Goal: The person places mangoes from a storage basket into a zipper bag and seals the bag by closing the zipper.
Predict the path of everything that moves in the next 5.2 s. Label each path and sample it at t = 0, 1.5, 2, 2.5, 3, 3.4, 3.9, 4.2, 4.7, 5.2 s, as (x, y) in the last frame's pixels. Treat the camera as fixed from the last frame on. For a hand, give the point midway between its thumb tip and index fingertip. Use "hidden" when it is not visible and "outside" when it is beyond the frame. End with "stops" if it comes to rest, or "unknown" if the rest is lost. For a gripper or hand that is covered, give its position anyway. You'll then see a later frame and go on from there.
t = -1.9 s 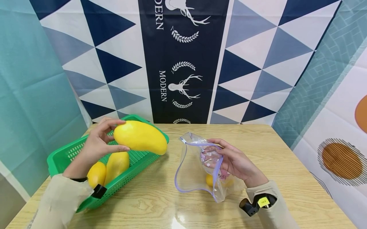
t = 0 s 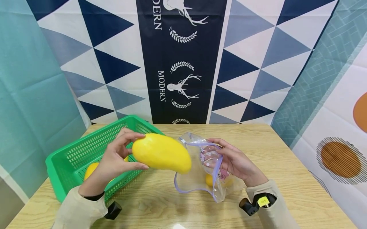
large yellow mango: (162, 153) (179, 157) (180, 153) (185, 155) (189, 156) (191, 158) (194, 159) (195, 160) (201, 163) (202, 170)
clear zipper bag with purple seal: (206, 169) (209, 166) stops
left hand: (153, 150) (173, 156) (175, 152) (181, 155) (190, 158) (194, 159) (198, 159) stops
right hand: (218, 146) (220, 142) (223, 139) (222, 140) (221, 141) (221, 141) (221, 141) (222, 141) (224, 139) (225, 138)

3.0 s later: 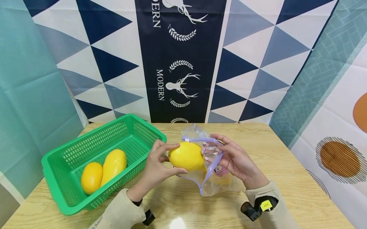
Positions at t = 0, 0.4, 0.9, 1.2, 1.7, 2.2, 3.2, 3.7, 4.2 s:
large yellow mango: (188, 156) (190, 158) (193, 159) (194, 160) (200, 163) (201, 171) stops
left hand: (189, 158) (193, 159) (197, 159) (197, 160) (197, 161) (197, 161) (184, 155) (175, 155) (169, 154)

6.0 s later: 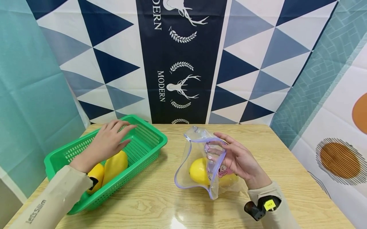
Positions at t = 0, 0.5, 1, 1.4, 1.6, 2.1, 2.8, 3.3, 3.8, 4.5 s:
large yellow mango: (116, 167) (116, 167) (116, 167) (116, 167) (116, 169) (115, 164) (124, 154) (127, 149) stops
left hand: (138, 134) (128, 140) (124, 146) (127, 152) (127, 157) (118, 158) (123, 152) (128, 146) stops

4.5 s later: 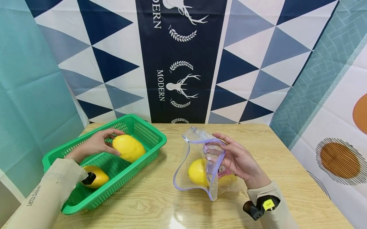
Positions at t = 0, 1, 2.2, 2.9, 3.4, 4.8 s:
large yellow mango: (128, 148) (127, 144) (128, 136) (131, 135) (138, 138) (168, 147)
left hand: (128, 144) (126, 140) (124, 133) (123, 133) (128, 137) (156, 148)

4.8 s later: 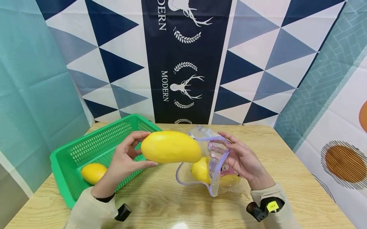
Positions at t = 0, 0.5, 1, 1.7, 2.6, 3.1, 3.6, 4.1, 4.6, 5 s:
large yellow mango: (171, 147) (183, 151) (188, 150) (194, 149) (201, 147) (210, 144) (214, 145) stops
left hand: (160, 148) (174, 155) (184, 157) (195, 154) (202, 152) (208, 152) (208, 152) (205, 152) (194, 157) (186, 164)

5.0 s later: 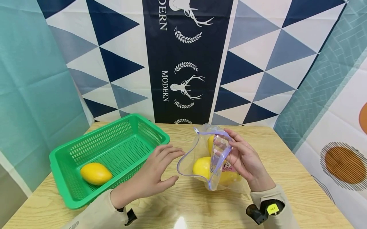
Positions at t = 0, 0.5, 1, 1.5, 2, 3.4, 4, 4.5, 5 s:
left hand: (186, 165) (175, 167) (164, 161) (155, 155) (138, 144) (106, 156) (100, 167) (96, 173) (95, 175)

